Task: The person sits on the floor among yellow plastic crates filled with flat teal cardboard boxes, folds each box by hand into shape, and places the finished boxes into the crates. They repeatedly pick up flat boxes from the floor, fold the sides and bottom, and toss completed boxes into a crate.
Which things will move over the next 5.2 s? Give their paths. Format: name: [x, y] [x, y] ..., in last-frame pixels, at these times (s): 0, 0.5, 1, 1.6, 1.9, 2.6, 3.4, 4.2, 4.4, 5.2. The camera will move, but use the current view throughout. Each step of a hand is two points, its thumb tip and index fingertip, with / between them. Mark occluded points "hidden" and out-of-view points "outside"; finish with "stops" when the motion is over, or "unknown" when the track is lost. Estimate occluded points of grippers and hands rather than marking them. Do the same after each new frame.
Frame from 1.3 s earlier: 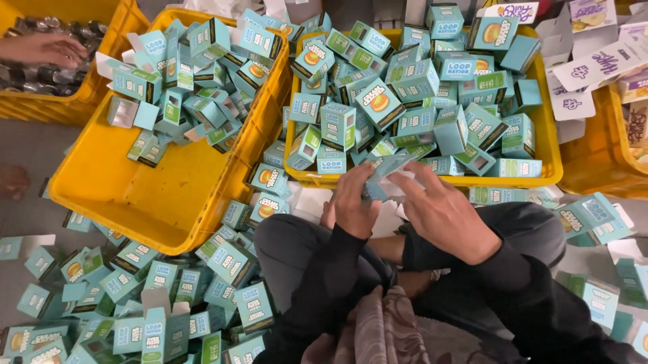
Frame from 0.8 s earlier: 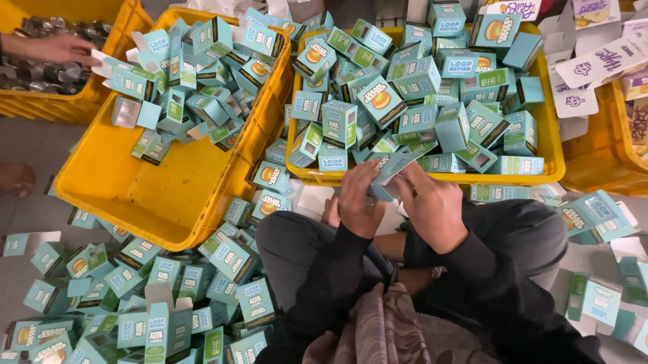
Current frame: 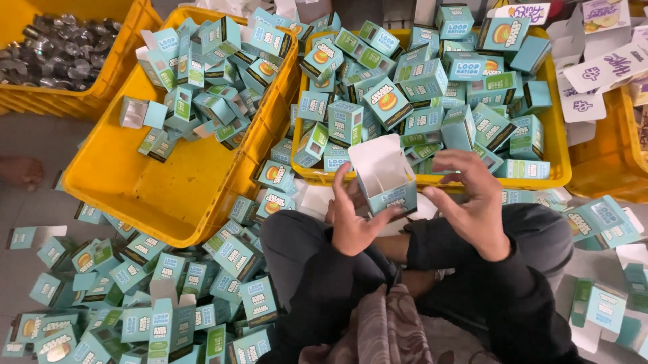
teal cardboard box: [386, 185] [392, 201] [397, 210] [396, 233] [393, 230] [391, 227] [397, 191] [392, 180] [393, 182] [427, 190]
left hand: [400, 215]/[346, 165] [404, 226]/[373, 173] [403, 236]/[386, 203] [395, 252]/[397, 208] [386, 243]/[393, 201] [385, 238]/[389, 194] [412, 225]/[376, 160] [409, 206]/[374, 157] [414, 204]/[376, 157] [447, 219]/[417, 169]
right hand: [422, 187]/[434, 160] [411, 207]/[407, 180] [416, 211]/[407, 193] [432, 208]/[420, 222] [420, 202]/[428, 227] [420, 229]/[403, 196] [416, 189]/[423, 187] [412, 179]/[415, 169] [400, 195]/[404, 175] [454, 208]/[453, 185]

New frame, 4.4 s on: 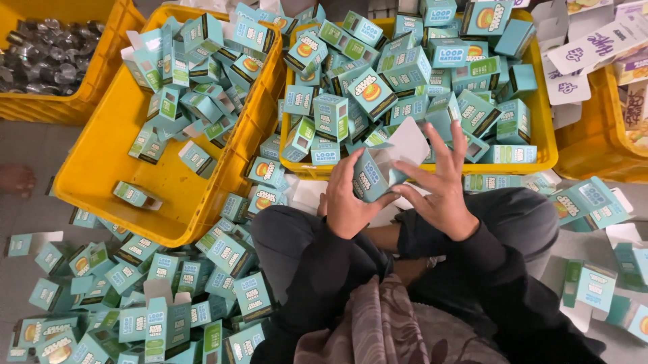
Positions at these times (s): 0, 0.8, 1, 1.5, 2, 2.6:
teal cardboard box: [382, 172] [416, 178] [422, 175] [412, 174] [425, 178] [461, 174]
left hand: [404, 193]/[364, 147] [437, 206]/[406, 158] [446, 197]/[411, 158] [434, 191]/[394, 151] [437, 199]/[408, 140] [475, 193]/[448, 136]
right hand: [389, 185]/[392, 164] [444, 196]/[442, 173] [442, 186]/[467, 132] [423, 170]/[426, 153] [450, 156]/[437, 160] [474, 181]/[469, 156]

